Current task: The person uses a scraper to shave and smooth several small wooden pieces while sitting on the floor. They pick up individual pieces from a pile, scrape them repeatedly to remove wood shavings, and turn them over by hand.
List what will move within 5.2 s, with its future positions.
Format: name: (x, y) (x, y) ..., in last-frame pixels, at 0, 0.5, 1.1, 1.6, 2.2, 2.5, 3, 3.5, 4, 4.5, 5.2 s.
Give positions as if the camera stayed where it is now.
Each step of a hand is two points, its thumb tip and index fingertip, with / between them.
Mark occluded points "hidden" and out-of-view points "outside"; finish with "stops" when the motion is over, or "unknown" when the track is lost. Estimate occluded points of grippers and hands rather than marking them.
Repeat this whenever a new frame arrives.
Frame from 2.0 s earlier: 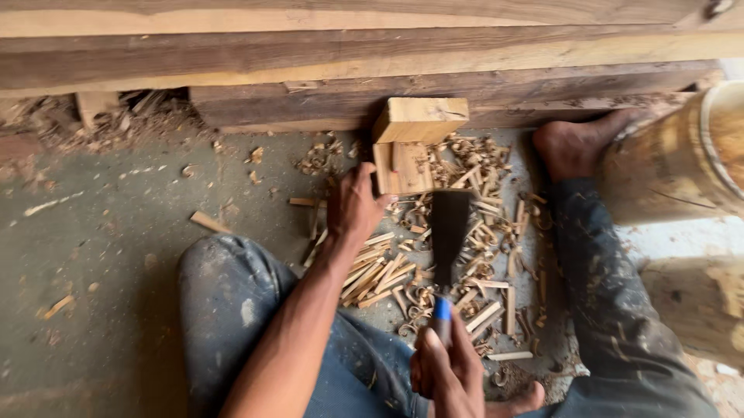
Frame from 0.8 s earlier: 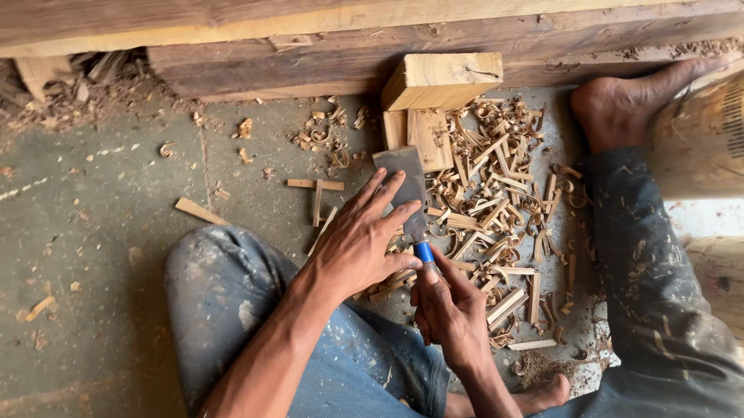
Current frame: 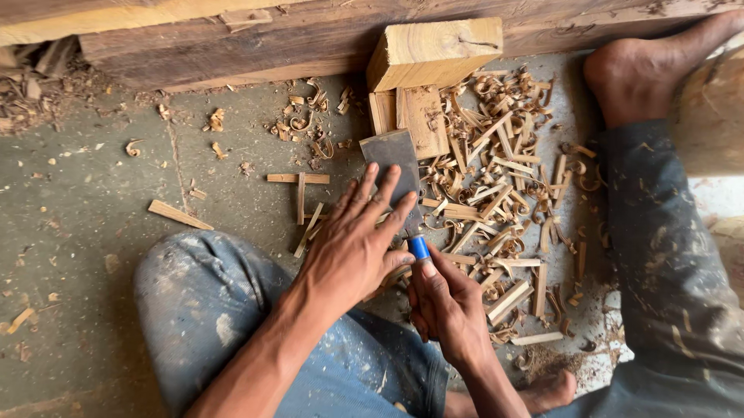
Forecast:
metal scraper with wooden handle and blue collar: (413, 228) (421, 192) (424, 233) (420, 234) (419, 226) (417, 212) (454, 242) (490, 279) (495, 279) (478, 274) (405, 231)
small thin wooden strip: (401, 109) (401, 109) (401, 109) (401, 109) (401, 109) (401, 109) (401, 109) (398, 105) (399, 114) (388, 111) (374, 116)
left hand: (409, 257)/(409, 191) (440, 211)/(435, 133) (424, 263)/(418, 202) (417, 264)/(415, 203) (420, 250)/(411, 194) (424, 216)/(422, 156) (429, 220)/(421, 184) (388, 117)/(385, 104) (383, 121)/(380, 123) (380, 107)/(375, 106) (391, 252)/(402, 204)
right hand: (429, 267)/(416, 244) (435, 227)/(417, 240) (426, 283)/(428, 248) (431, 267)/(412, 278) (432, 255)/(422, 285) (420, 229)/(406, 251) (460, 270)/(441, 291) (497, 312)/(466, 315) (501, 314)/(469, 317) (467, 327)/(471, 289) (416, 263)/(404, 243)

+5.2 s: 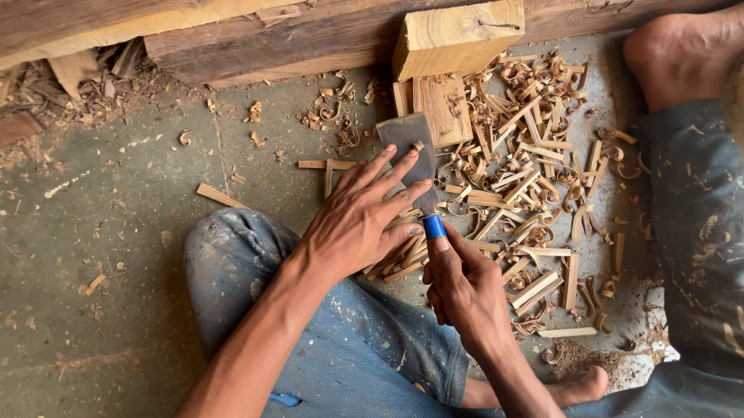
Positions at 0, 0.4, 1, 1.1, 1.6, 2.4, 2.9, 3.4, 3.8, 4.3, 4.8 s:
metal scraper with wooden handle and blue collar: (429, 209) (433, 212) (431, 208) (430, 207) (433, 148) (442, 205) (439, 154) (446, 207) (440, 196) (471, 188) (506, 279)
small thin wooden strip: (401, 99) (401, 99) (401, 99) (401, 99) (401, 99) (401, 99) (401, 99) (401, 99) (401, 99) (401, 99) (424, 92)
left hand: (415, 229)/(426, 182) (416, 229)/(428, 188) (418, 220)/(428, 184) (418, 218)/(429, 182) (411, 157)/(438, 136) (427, 217)/(438, 183) (428, 162)/(445, 128) (420, 222)/(442, 185) (422, 203)/(443, 158) (430, 147)/(434, 120) (427, 93)/(424, 95)
right hand: (438, 240)/(429, 222) (440, 244)/(431, 229) (439, 228)/(423, 252) (439, 225)/(428, 261) (437, 164)/(433, 208) (451, 224)/(440, 267) (444, 170)/(437, 211) (453, 230)/(444, 271) (447, 203)/(441, 250) (478, 206)/(469, 254) (517, 300)/(487, 334)

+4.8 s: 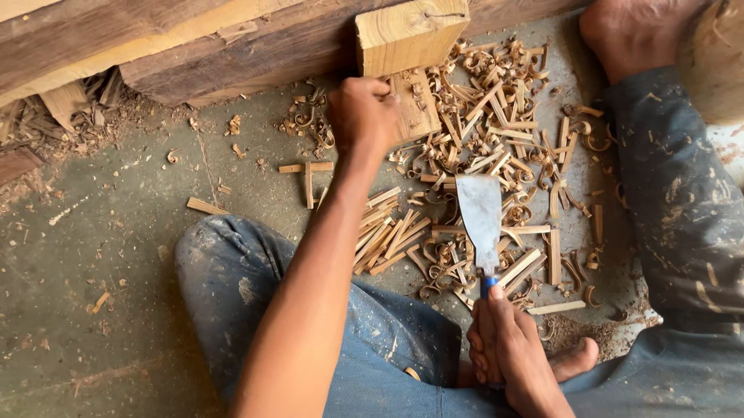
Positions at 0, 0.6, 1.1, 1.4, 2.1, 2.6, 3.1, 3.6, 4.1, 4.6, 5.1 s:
metal scraper with wooden handle and blue collar: (487, 265) (458, 249) (407, 206) (412, 203) (412, 204) (413, 205) (412, 207) (460, 191) (550, 268) (541, 263) (543, 269)
small thin wooden strip: (389, 98) (379, 105) (374, 103) (374, 103) (375, 103) (367, 103) (367, 103) (367, 103) (389, 92) (406, 155) (415, 209)
left hand: (393, 98)/(391, 100) (379, 98)/(375, 100) (379, 100)/(372, 103) (383, 100)/(373, 105) (385, 98)/(373, 105) (378, 107)/(368, 111) (409, 232)/(394, 169) (391, 164)/(378, 133) (400, 94)/(386, 88) (405, 160)/(409, 132) (405, 209)/(406, 186)
right hand: (499, 284)/(476, 320) (463, 270)/(450, 303) (415, 223)/(411, 260) (422, 220)/(418, 260) (418, 219)/(417, 260) (421, 219)/(419, 261) (417, 214)/(418, 261) (471, 207)/(465, 251) (555, 294)/(522, 321) (545, 288)/(512, 311) (548, 292)/(515, 317)

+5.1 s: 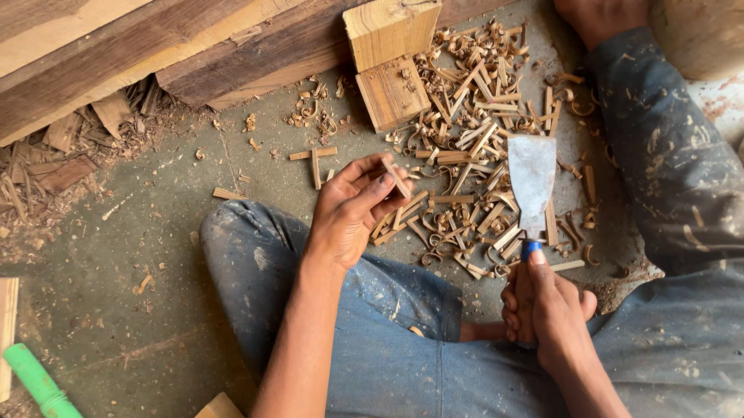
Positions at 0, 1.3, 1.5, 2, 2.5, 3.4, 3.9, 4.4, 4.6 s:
metal scraper with wooden handle and blue collar: (532, 232) (539, 229) (540, 230) (539, 230) (537, 230) (543, 227) (645, 248) outside outside
small thin wooden strip: (396, 179) (381, 187) (379, 186) (377, 184) (383, 193) (371, 182) (357, 219) (358, 191) (427, 212)
left hand: (389, 180)/(389, 161) (366, 186)/(378, 177) (367, 186)/(378, 176) (365, 185)/(378, 176) (374, 193)/(384, 174) (375, 190)/(374, 176) (357, 207)/(354, 203) (367, 190)/(363, 186) (436, 208)/(436, 200)
right hand: (538, 254)/(511, 283) (543, 250)/(516, 276) (544, 252)/(517, 276) (544, 252)/(517, 277) (541, 252)/(514, 277) (541, 256)/(522, 270) unknown

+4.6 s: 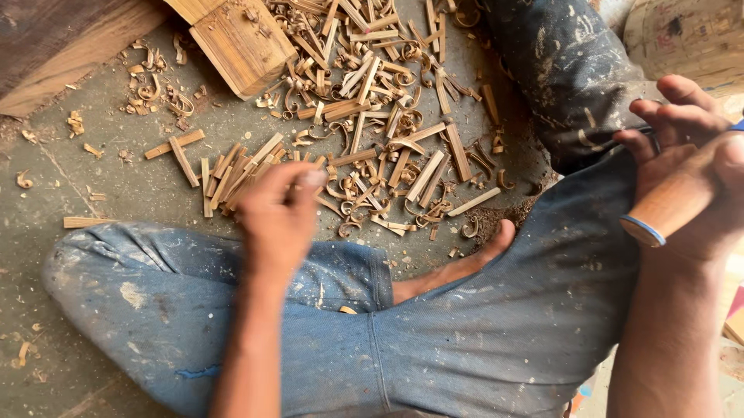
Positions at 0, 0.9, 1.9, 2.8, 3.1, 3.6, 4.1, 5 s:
metal scraper with wooden handle and blue collar: (715, 160) outside outside (609, 123) (607, 127) (608, 127) (597, 130) (588, 135)
small thin wooden strip: hidden hidden hidden (395, 187) (401, 200) (411, 218) (405, 228) (393, 220)
left hand: (317, 175)/(316, 165) (399, 192)/(390, 174) (398, 183)/(394, 162) (396, 209)/(400, 190) (400, 220)/(397, 164) (396, 216)/(408, 199) (390, 211)/(403, 192) (380, 200)/(392, 189)
right hand: (730, 154)/(676, 133) (722, 136)/(689, 139) outside (575, 159)/(567, 161) (575, 160)/(567, 155) (575, 159)/(566, 155) (568, 160)/(559, 158) (559, 172)/(540, 152)

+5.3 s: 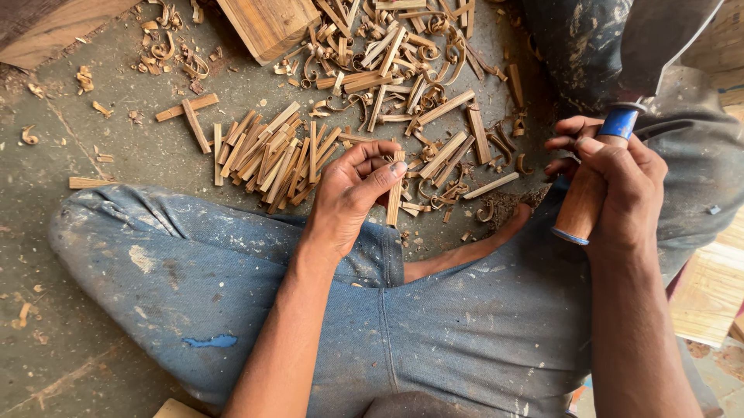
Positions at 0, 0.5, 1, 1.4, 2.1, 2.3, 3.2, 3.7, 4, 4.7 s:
metal scraper with wooden handle and blue collar: (625, 107) (628, 105) (614, 106) (604, 105) (573, 101) (567, 107) (571, 111) (570, 112) (567, 113) (568, 106)
small thin wooden strip: (395, 189) (400, 187) (412, 175) (409, 186) (270, 8) (260, 10) (274, 9) outside (214, 50) hidden
left hand: (399, 171)/(399, 152) (402, 171)/(403, 151) (415, 189)/(418, 167) (405, 179)/(405, 158) (258, 35)/(254, 30) (261, 47)/(255, 40) (287, 19)/(281, 12) (293, 12)/(289, 7) (234, 64)/(225, 59) (318, 2)/outside
right hand: (590, 145)/(566, 127) (594, 143)/(576, 136) (581, 143)/(571, 143) (569, 142)/(558, 143) (532, 146)/(531, 144) (531, 151)/(532, 151) (534, 150)/(530, 153) (534, 149)/(530, 153) (533, 152)/(529, 155) (532, 147)/(528, 148)

